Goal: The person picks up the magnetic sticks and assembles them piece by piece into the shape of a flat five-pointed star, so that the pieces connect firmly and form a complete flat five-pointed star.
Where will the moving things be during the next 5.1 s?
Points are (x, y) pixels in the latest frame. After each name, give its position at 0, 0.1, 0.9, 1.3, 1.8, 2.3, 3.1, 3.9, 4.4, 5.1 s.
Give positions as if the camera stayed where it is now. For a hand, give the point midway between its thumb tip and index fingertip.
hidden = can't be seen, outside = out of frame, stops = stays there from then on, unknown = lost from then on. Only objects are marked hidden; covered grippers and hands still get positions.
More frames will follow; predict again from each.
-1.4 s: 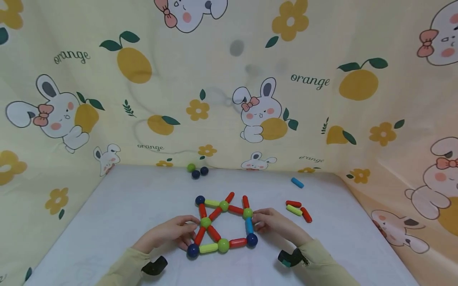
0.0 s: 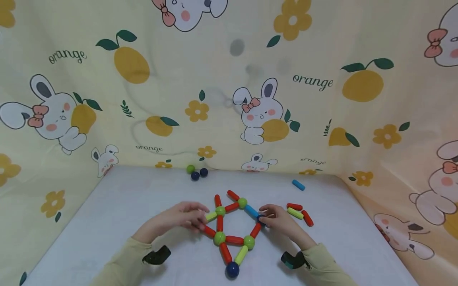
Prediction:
dark blue magnetic ball: (195, 176) (195, 176) (196, 177) (202, 180) (217, 188) (217, 190) (218, 190) (223, 191) stops
left hand: (211, 213) (206, 193) (202, 176) (209, 181) (222, 187) (221, 188) (220, 188) (224, 188) (223, 194) (207, 217)
right hand: (263, 214) (263, 214) (263, 215) (263, 215) (263, 215) (263, 215) (248, 194) (237, 195) (242, 196) (245, 200)

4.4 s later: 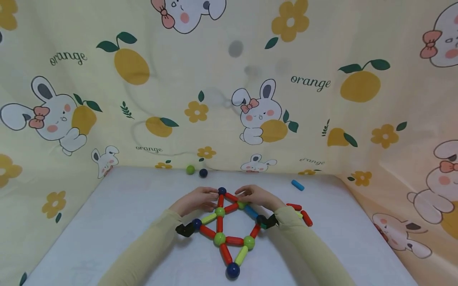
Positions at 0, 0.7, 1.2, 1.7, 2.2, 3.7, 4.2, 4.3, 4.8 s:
magnetic stick star frame: (232, 228) (230, 228) (220, 224) stops
lime green magnetic stick: (298, 214) hidden hidden (294, 213) (289, 213) (250, 207) stops
left hand: (222, 195) (207, 217) (200, 203) (197, 201) stops
right hand: (241, 196) (244, 200) (264, 201) (299, 207) (293, 212) (254, 206) (256, 205) (261, 204) (299, 205)

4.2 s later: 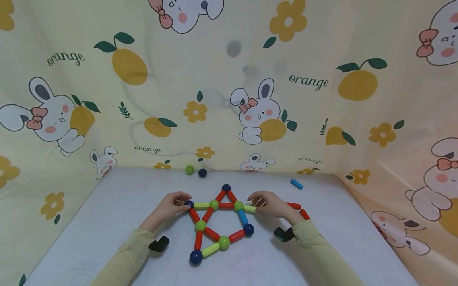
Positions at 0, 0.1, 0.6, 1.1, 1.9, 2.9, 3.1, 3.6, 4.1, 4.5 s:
dark blue magnetic ball: (226, 188) (226, 188) (226, 188) (226, 188) (226, 188) (226, 188) (226, 188) (226, 188) (221, 188) (202, 195)
lime green magnetic stick: (250, 208) (250, 209) (250, 209) (250, 209) (250, 209) (250, 209) (250, 209) (250, 209) (248, 205) (235, 195)
red magnetic stick: (305, 214) (305, 214) (305, 214) (304, 215) (288, 216) (258, 223) (259, 222) (259, 222) (258, 218) (248, 199)
right hand: (255, 204) (261, 204) (298, 204) (307, 215) (290, 216) (260, 222) (262, 219) (263, 235) (257, 233) (257, 216)

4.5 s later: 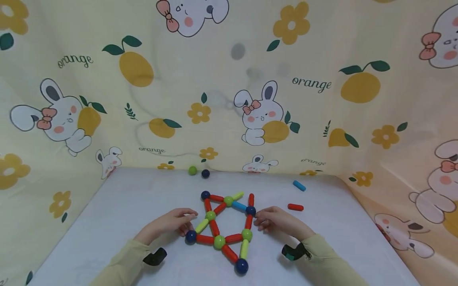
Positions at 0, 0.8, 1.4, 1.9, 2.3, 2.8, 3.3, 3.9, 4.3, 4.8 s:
magnetic stick star frame: (227, 226) (236, 226) (237, 231) stops
dark blue magnetic ball: (205, 195) (199, 224) (198, 235) stops
dark blue magnetic ball: (205, 174) (205, 174) (205, 174) (205, 174) (209, 178) (213, 184) (216, 191) (215, 193) stops
lime green magnetic stick: (238, 196) (220, 197) (216, 203) stops
red magnetic stick: (251, 200) (232, 192) (226, 196) stops
left hand: (201, 216) (224, 236) (210, 182) (208, 165) unknown
right hand: (260, 216) (256, 206) (255, 210) stops

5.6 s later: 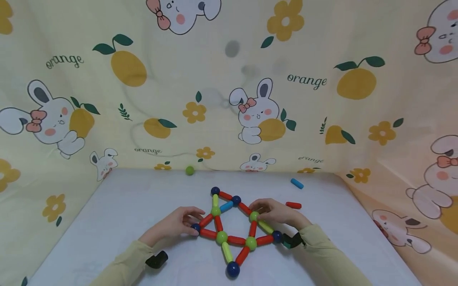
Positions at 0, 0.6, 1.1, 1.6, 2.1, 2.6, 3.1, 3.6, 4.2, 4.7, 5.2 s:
magnetic stick star frame: (234, 229) (226, 221) (223, 219) stops
dark blue magnetic ball: (195, 230) (193, 203) (189, 202) stops
dark blue magnetic ball: (215, 191) (227, 183) (223, 182) stops
lime green magnetic stick: (215, 201) (222, 191) (218, 190) stops
red magnetic stick: (293, 205) (293, 205) (292, 204) (256, 198) (246, 199) stops
light blue magnetic stick: (297, 184) (297, 184) (297, 184) (297, 184) (297, 184) (297, 184) (297, 182) (293, 186) (276, 200) (259, 211) (253, 214)
left hand: (207, 222) (199, 201) (194, 198) stops
right hand: (256, 212) (268, 207) (292, 204) (258, 200) (252, 197) (295, 180) (303, 182) (298, 185) (279, 200) (262, 210) (257, 212)

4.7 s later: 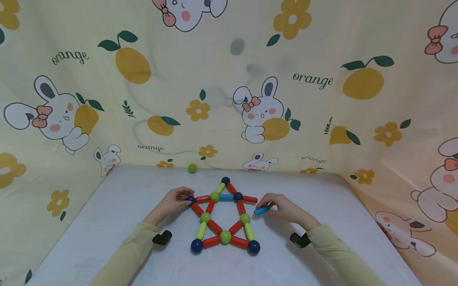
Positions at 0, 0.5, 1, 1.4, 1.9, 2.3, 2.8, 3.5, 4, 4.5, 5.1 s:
magnetic stick star frame: (225, 218) (225, 218) (225, 218) (225, 218) (227, 216) (229, 214) (232, 216) (234, 215) (234, 214) (233, 214) (239, 222)
dark blue magnetic ball: (191, 199) (191, 199) (191, 199) (191, 199) (190, 203) (190, 220) (211, 250) (214, 251) (214, 251) (216, 252) (250, 264)
dark blue magnetic ball: (225, 181) (225, 181) (225, 181) (225, 181) (224, 181) (210, 184) (195, 205) (194, 205) (194, 206) (193, 208) (200, 239)
lime green magnetic stick: (220, 188) (220, 188) (220, 188) (220, 188) (219, 188) (211, 193) (203, 212) (203, 213) (203, 213) (203, 215) (215, 239)
red magnetic stick: (232, 189) (232, 189) (232, 189) (232, 189) (230, 188) (220, 188) (206, 201) (206, 202) (206, 202) (205, 204) (207, 226)
red magnetic stick: (250, 199) (250, 199) (250, 199) (250, 199) (250, 197) (241, 189) (223, 189) (222, 189) (222, 189) (219, 189) (212, 204)
light blue magnetic stick: (261, 211) (256, 214) (256, 213) (256, 213) (256, 210) (252, 197) (238, 189) (236, 188) (236, 188) (234, 188) (224, 195)
left hand: (197, 197) (197, 196) (197, 196) (197, 193) (198, 192) (199, 204) (210, 222) (199, 197) (198, 201) (198, 205) (202, 226)
right hand: (265, 210) (259, 211) (264, 209) (263, 233) (261, 240) (272, 222) (271, 198) (271, 213) (264, 218) (263, 214) (262, 207)

